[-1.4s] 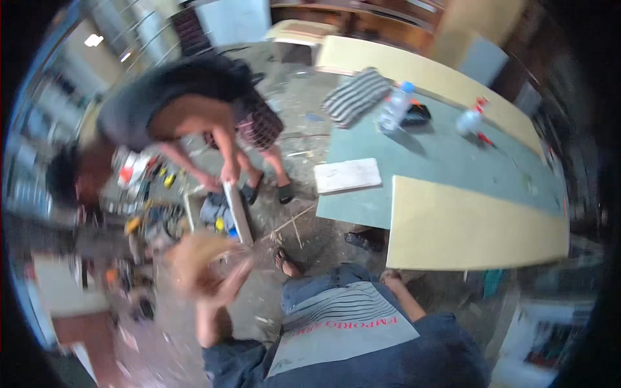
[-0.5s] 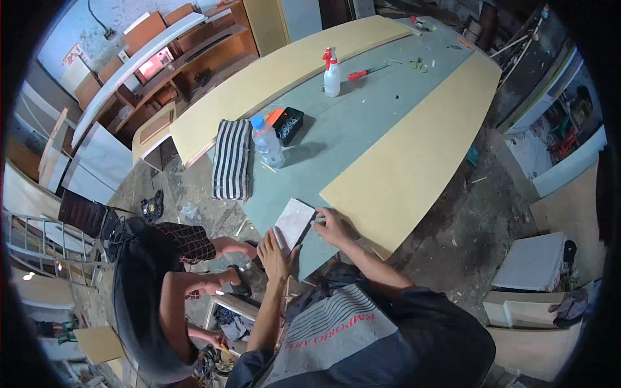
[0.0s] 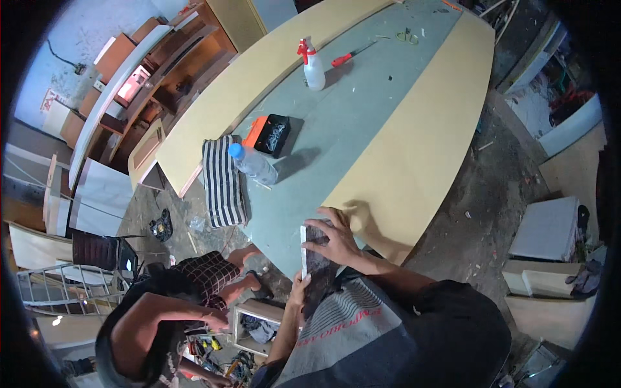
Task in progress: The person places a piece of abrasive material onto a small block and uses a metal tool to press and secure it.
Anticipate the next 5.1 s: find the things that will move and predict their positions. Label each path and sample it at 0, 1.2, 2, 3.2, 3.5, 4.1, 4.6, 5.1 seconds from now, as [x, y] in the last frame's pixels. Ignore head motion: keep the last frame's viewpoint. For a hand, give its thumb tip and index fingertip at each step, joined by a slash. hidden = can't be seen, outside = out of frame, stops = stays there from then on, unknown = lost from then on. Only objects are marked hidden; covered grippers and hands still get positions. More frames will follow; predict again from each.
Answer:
small flat block with white and dark purple faces: [312, 254] [308, 259] [317, 243] [308, 252] [303, 250] [297, 246] [307, 259] [312, 268]
left hand: [308, 272]/[313, 262] [310, 230]/[296, 217] [309, 232]/[298, 217] [306, 228]/[298, 223] [308, 228]/[293, 212] [300, 226]/[286, 215] [306, 233]/[294, 221] [305, 242]/[295, 234]
right hand: [306, 244]/[309, 221] [314, 225]/[308, 216] [318, 228]/[321, 217] [319, 228]/[318, 220] [316, 225]/[319, 219] [306, 222]/[308, 217] [314, 228]/[314, 220] [312, 235]/[305, 227]

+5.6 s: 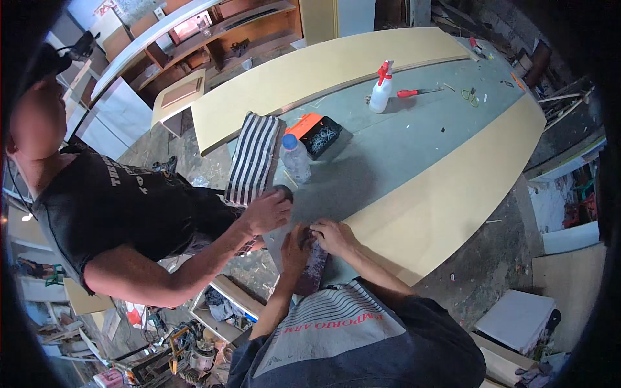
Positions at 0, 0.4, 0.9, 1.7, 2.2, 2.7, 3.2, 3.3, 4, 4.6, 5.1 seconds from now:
small flat block with white and dark purple faces: [313, 262] [318, 258] [320, 251] [320, 243] [297, 255] [301, 254] [308, 247] [310, 246] [330, 249] stops
thin metal blade: hidden hidden hidden hidden hidden hidden [289, 184] [302, 167] [336, 229] [321, 245] [313, 244]
left hand: [311, 240]/[300, 226] [313, 236]/[305, 228] [316, 230]/[306, 218] [311, 220]/[304, 213] [277, 231]/[269, 230] [280, 229]/[272, 229] [292, 224]/[284, 224] [295, 222]/[286, 222] [313, 237]/[310, 237] [316, 244]/[317, 247] [316, 247]/[315, 246]
right hand: [316, 232]/[311, 226] [321, 231]/[317, 224] [322, 223]/[318, 216] [281, 191]/[283, 179] [287, 192]/[281, 180] [288, 190]/[290, 182] [285, 192]/[283, 186] [292, 184]/[288, 179] [349, 221]/[344, 216] [341, 229]/[337, 224] [343, 230]/[322, 225]

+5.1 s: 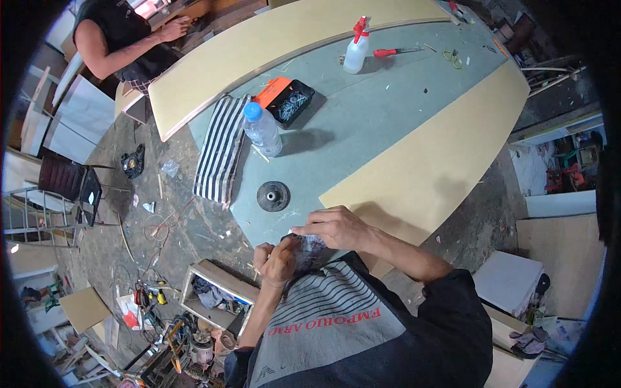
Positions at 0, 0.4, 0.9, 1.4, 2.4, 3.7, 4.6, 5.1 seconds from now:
small flat block with white and dark purple faces: [310, 252] [310, 251] [311, 250] [299, 254] [301, 239] [293, 241] stops
thin metal blade: [289, 236] [294, 233] [297, 232] [326, 221] [293, 202] [298, 197] [292, 195] [284, 204]
left hand: [291, 248]/[290, 249] [290, 240]/[290, 250] [291, 240]/[293, 247] [280, 250]/[278, 258] [287, 217]/[280, 208] [285, 208]/[283, 202] [278, 209]/[278, 206] [275, 219]/[278, 214]
right hand: [318, 230]/[293, 230] [323, 232]/[299, 230] [328, 229]/[305, 229] [352, 222]/[334, 217] [304, 198]/[298, 196] [309, 196]/[303, 192] [301, 198]/[299, 192] [295, 201]/[291, 198]

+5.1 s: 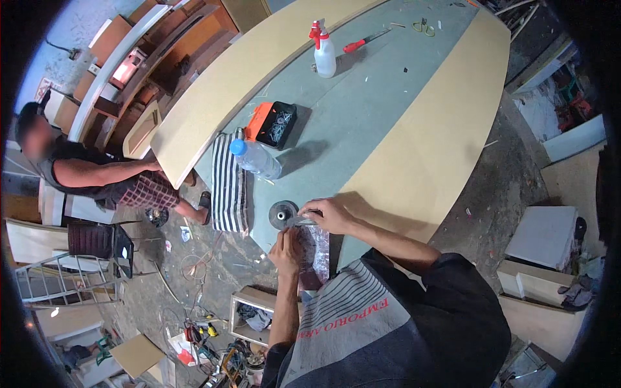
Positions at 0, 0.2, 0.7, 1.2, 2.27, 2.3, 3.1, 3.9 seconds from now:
small flat block with white and dark purple faces: [312, 252] [315, 254] [314, 258] [317, 255] [319, 253] [319, 254] [305, 260] [304, 263]
thin metal blade: [297, 219] [291, 225] [289, 234] hidden hidden hidden [331, 200] [301, 220]
left hand: [293, 235]/[293, 229] [292, 236]/[295, 233] [289, 240]/[288, 237] [294, 236]/[291, 231] [303, 229]/[297, 226] [304, 228]/[298, 226] [281, 239]/[276, 238] [281, 245]/[282, 238]
right hand: [306, 215]/[302, 212] [302, 219]/[297, 217] [301, 230]/[294, 229] [310, 226]/[299, 225] [310, 223]/[305, 221] [311, 223]/[306, 221] [345, 200]/[337, 194] [305, 221]/[308, 217]

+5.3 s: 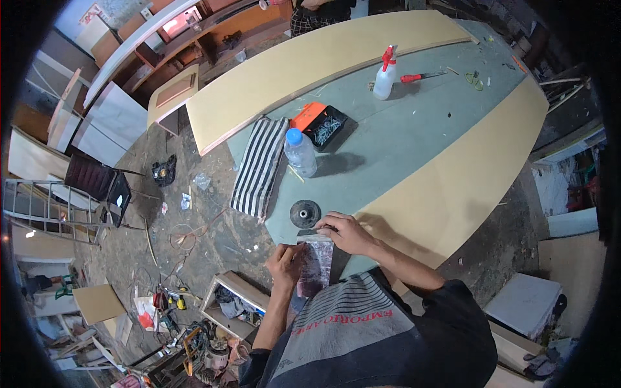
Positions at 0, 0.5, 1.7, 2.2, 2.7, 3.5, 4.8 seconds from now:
thin metal blade: [308, 232] [298, 249] [306, 247] [309, 245] [306, 248] [338, 222] [299, 255]
left hand: [298, 249]/[299, 247] [299, 256]/[300, 257] [298, 256]/[297, 256] [298, 251]/[296, 249] [295, 252]/[292, 252] [297, 254]/[293, 253] [294, 261]/[294, 262]
right hand: [322, 229]/[320, 226] [310, 244]/[306, 241] [330, 247]/[314, 244] [332, 247]/[318, 242] [325, 247]/[311, 244] [351, 227]/[339, 217] [321, 252]/[306, 250]

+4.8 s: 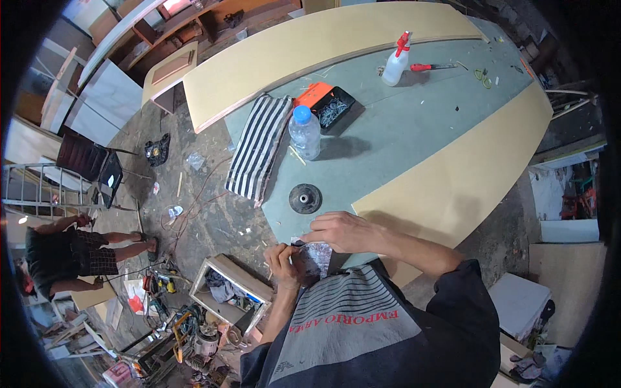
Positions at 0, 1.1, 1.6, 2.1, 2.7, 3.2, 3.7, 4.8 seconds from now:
small flat block with white and dark purple faces: [313, 262] [299, 263] [304, 262] [303, 261] stops
thin metal blade: [299, 242] [325, 225] [332, 226] [332, 226] [332, 226] hidden hidden hidden
left hand: [292, 248]/[292, 249] [275, 253]/[272, 250] [287, 254]/[286, 252] [287, 254]/[287, 250] [288, 253]/[286, 247] [293, 246]/[288, 240] [295, 249]/[289, 243] [286, 238]/[283, 233]
right hand: [323, 240]/[307, 237] [328, 227]/[323, 218] [316, 255]/[307, 249] [313, 252]/[309, 250] [310, 249]/[296, 242] [304, 240]/[301, 239] [303, 244]/[301, 242] [290, 240]/[296, 227]

